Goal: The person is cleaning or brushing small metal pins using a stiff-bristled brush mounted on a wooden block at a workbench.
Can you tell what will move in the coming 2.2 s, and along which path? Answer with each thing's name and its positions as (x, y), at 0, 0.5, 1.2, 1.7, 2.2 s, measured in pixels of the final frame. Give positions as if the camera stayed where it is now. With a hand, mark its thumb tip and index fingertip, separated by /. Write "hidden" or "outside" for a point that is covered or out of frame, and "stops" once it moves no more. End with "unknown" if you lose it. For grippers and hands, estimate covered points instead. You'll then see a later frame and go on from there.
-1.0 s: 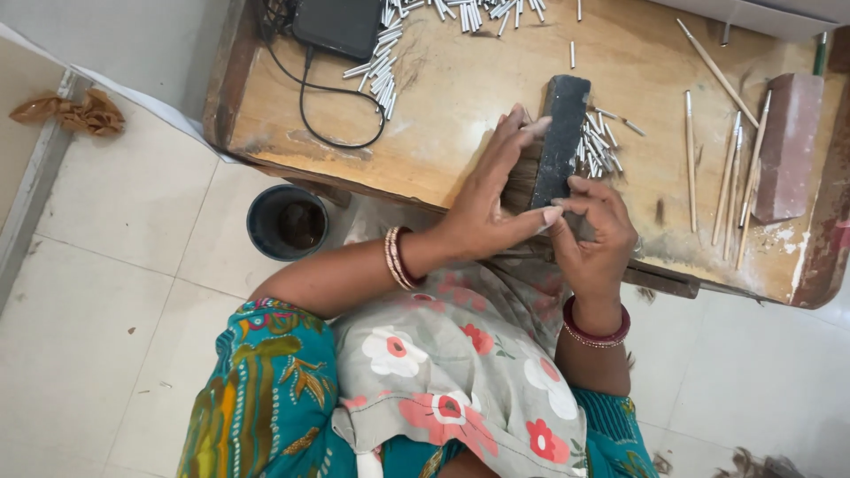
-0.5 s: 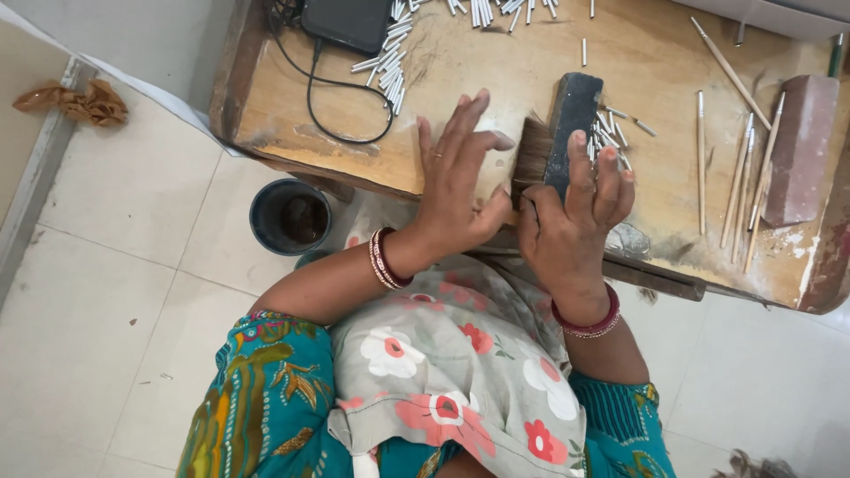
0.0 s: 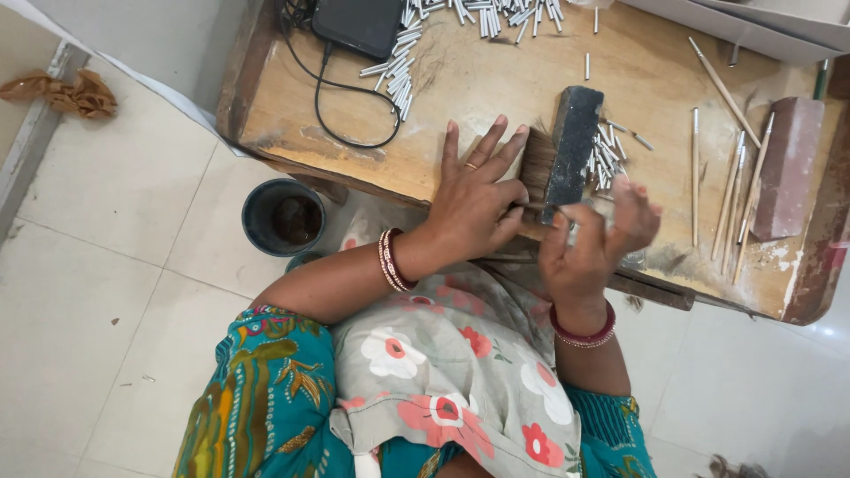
small tuft of brown bristles: (559, 218) (569, 233) (594, 240) (606, 232) (603, 246)
small silver metal tube: hidden hidden outside (599, 217) (592, 235)
left hand: (516, 213)/(512, 206) (565, 233)/(560, 231) outside (595, 219)/(594, 206) (575, 220)/(584, 217)
right hand: (560, 213)/(569, 207) (566, 248)/(577, 221) (608, 241)/(614, 234) (621, 247)/(616, 239) (606, 255)/(611, 247)

